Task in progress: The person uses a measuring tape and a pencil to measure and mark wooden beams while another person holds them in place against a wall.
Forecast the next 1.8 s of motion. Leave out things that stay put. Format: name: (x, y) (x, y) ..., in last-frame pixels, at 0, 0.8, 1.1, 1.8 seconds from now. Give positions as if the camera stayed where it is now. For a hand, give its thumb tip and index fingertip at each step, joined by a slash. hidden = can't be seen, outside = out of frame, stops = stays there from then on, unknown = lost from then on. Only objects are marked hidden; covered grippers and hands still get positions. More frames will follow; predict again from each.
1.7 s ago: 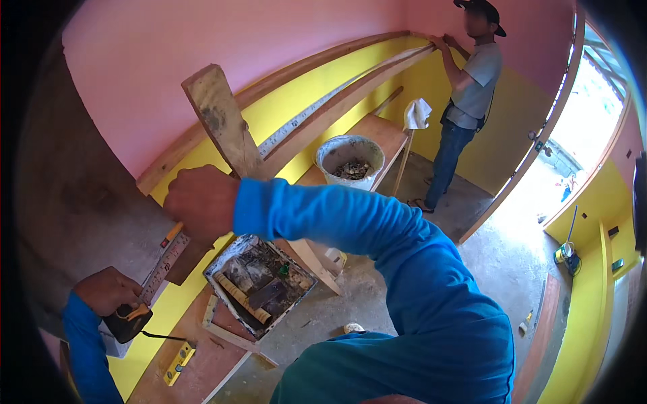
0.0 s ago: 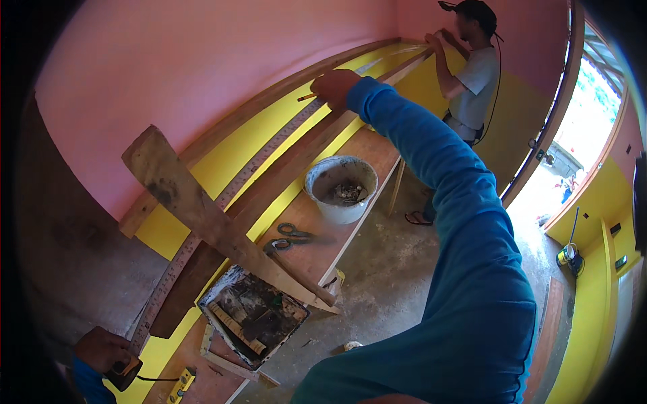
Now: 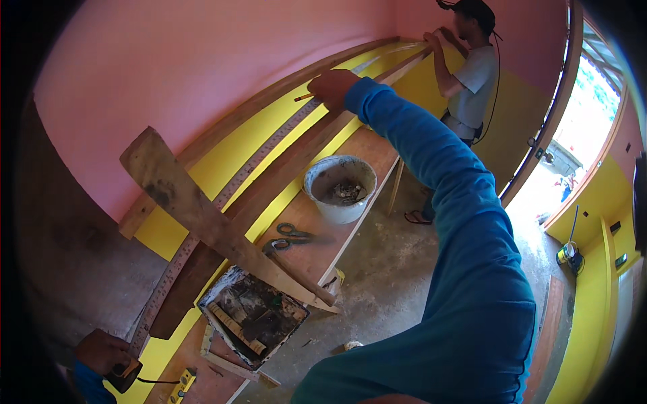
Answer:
orange pencil: (304, 97) (317, 108) (322, 108) hidden
right hand: (328, 96)/(323, 93) (335, 101)/(329, 100) (337, 100)/(333, 98) (358, 96)/(355, 91)

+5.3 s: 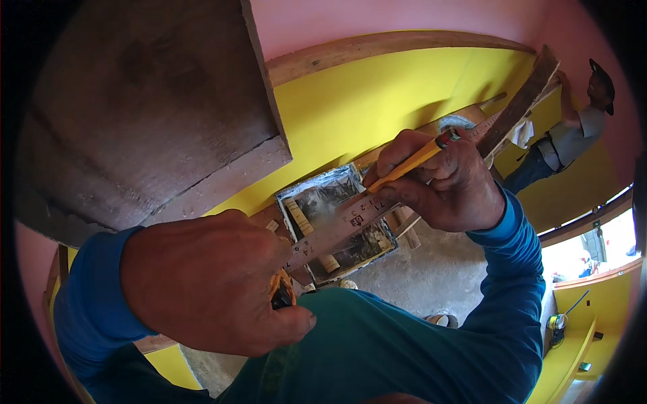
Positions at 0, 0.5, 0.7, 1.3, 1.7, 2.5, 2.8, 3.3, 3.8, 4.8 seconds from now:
black and orange tape measure: (279, 293) (274, 295) (273, 292) (262, 292) (283, 282) (299, 303) (274, 266) (231, 165) (234, 169) (168, 167)
orange pencil: (411, 163) (410, 153) (410, 152) (394, 133) (371, 118) (375, 121) (419, 66) (412, 152) (412, 155) (452, 261)
left hand: (312, 332)/(271, 279) (297, 316)/(258, 273) (295, 311)/(253, 266) (298, 310)/(267, 250) (302, 303)/(244, 262) (312, 309)/(264, 261) (283, 281)/(249, 237) (240, 170)/(235, 132) (241, 179)/(234, 146) (170, 175)/(175, 139)
right hand: (386, 187)/(389, 179) (387, 177)/(389, 171) (388, 174)/(389, 168) (379, 170)/(378, 162) (372, 162)/(375, 155) (367, 168)/(373, 158) (389, 93)/(388, 82) (389, 173)/(392, 166) (385, 176)/(390, 166) (426, 262)/(426, 266)

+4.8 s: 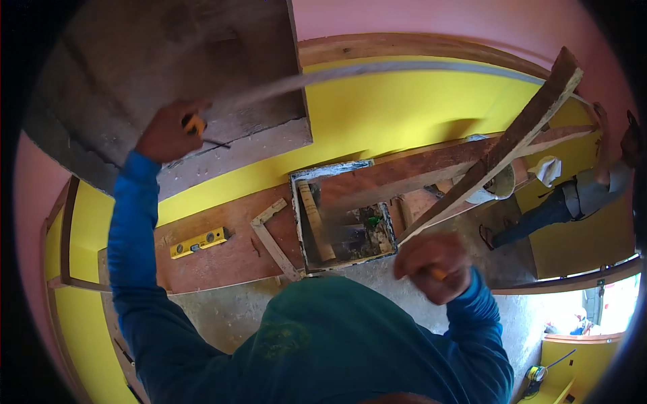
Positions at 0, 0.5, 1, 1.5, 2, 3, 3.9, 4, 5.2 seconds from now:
black and orange tape measure: (192, 124) (200, 259) (201, 272) (198, 260) (195, 277) stops
orange pencil: (437, 273) (359, 229) (324, 209) (287, 242) (297, 246) (363, 271) (384, 310) (375, 313) (335, 290)
metal try square: (268, 237) (268, 237) (268, 237) (271, 231) (213, 244) (380, 220) (400, 237) (391, 211) (380, 207)
left hand: (192, 132)/(204, 101) (204, 271)/(209, 245) (208, 281)/(206, 254) (218, 278)/(209, 253) (237, 256)/(244, 249) (367, 255)/(379, 211) (379, 302)/(389, 244) (365, 303)/(375, 249) (356, 273)/(365, 250)
right hand: (411, 267)/(408, 270) (403, 173)/(402, 167) (308, 212)/(310, 211) (281, 247)/(294, 231) (249, 279)/(248, 254) (390, 114)/(370, 79) (382, 123)/(362, 99) (382, 123)/(362, 98) (377, 121)/(358, 101)

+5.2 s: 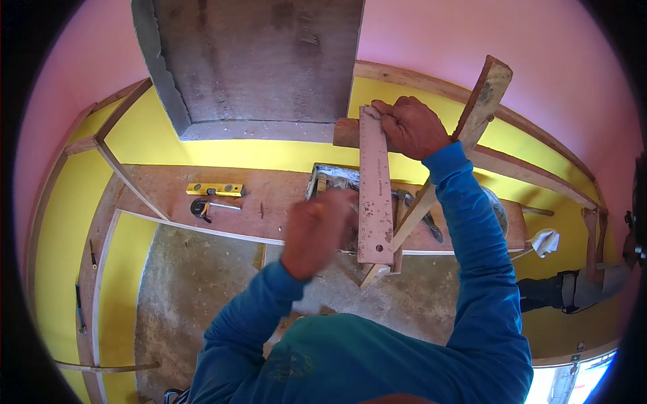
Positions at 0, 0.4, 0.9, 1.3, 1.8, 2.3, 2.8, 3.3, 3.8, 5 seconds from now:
orange pencil: (318, 210) (318, 119) (339, 124) (328, 98) (323, 130) (293, 223) (303, 232) (306, 196) (327, 183) (209, 220)
metal try square: (375, 177) (370, 177) (366, 181) (363, 184) (366, 181) (366, 149) (365, 150) (367, 152) (369, 150) (215, 158)
left hand: (340, 196)/(352, 192) (338, 110)/(340, 103) (355, 119)/(356, 114) (349, 107)/(345, 110) (343, 135)/(342, 138) (302, 222)/(309, 216) (313, 231)/(320, 219) (316, 189)/(320, 174) (339, 174)/(341, 163) (217, 210)/(228, 215)
right hand: (390, 115)/(382, 103) (385, 116)/(377, 104) (383, 117)/(375, 104) (382, 118)/(375, 104) (382, 116)/(376, 102) (382, 129)/(391, 112) (381, 120)/(384, 101) (385, 119)/(387, 102) (385, 114)/(385, 95) (390, 147)/(389, 114)

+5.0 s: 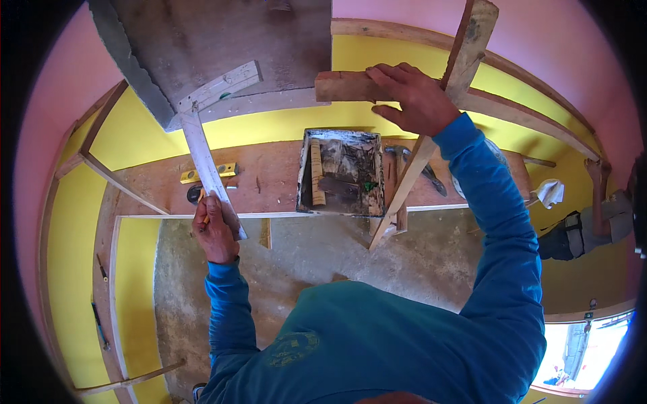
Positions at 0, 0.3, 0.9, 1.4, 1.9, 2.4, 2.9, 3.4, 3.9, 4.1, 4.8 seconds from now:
orange pencil: (203, 205) (211, 198) (278, 198) (279, 190) (286, 201) (307, 101) hidden hidden hidden (329, 41) (337, 37)
metal try square: (199, 141) (214, 130) (301, 110) (415, 195) (369, 222) (337, 68) (362, 54) (357, 64) (364, 65) (349, 67) (363, 63)
left hand: (209, 193)/(222, 196) (222, 182)/(232, 191) (292, 176)/(297, 182) (276, 183)/(285, 180) (297, 220)/(294, 202) (331, 104)/(325, 100) (356, 69)/(352, 69) (353, 35)/(341, 36) (362, 38)/(355, 41) (348, 42)/(343, 41) (361, 39)/(356, 41)
right hand: (379, 101)/(373, 67) (375, 97)/(372, 69) (421, 102)/(401, 55) (465, 175)/(472, 160) (412, 199)/(418, 177) (381, 156)/(370, 132) (388, 100)/(374, 65) (392, 95)/(364, 76) (401, 99)/(369, 78) (388, 124)/(368, 100) (381, 108)/(381, 102)

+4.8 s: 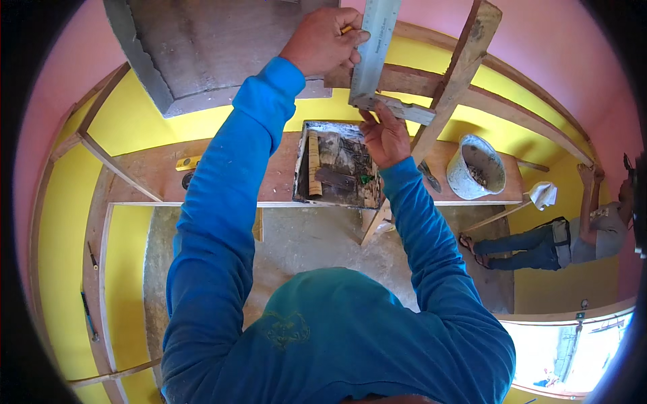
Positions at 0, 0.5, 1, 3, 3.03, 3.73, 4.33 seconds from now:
orange pencil: (347, 29) (325, 31) (347, 21) hidden hidden hidden hidden
metal try square: (371, 56) (362, 53) (367, 58) (253, 172) stops
black-handled chisel: (93, 256) (93, 256) (93, 256) (93, 256) (93, 256) (89, 267) (122, 269)
left hand: (370, 33)/(365, 35) (344, 34)/(339, 27) (375, 25)/(354, 23) (116, 255)/(115, 247) (143, 249)/(144, 245) (104, 271)/(100, 277) (137, 290)/(136, 288)
right hand: (383, 101)/(383, 96) (380, 101)/(382, 92) (384, 100)/(385, 90) (275, 205)/(273, 213) (271, 212)/(270, 221) (241, 252)/(249, 251) (138, 268)/(130, 259)

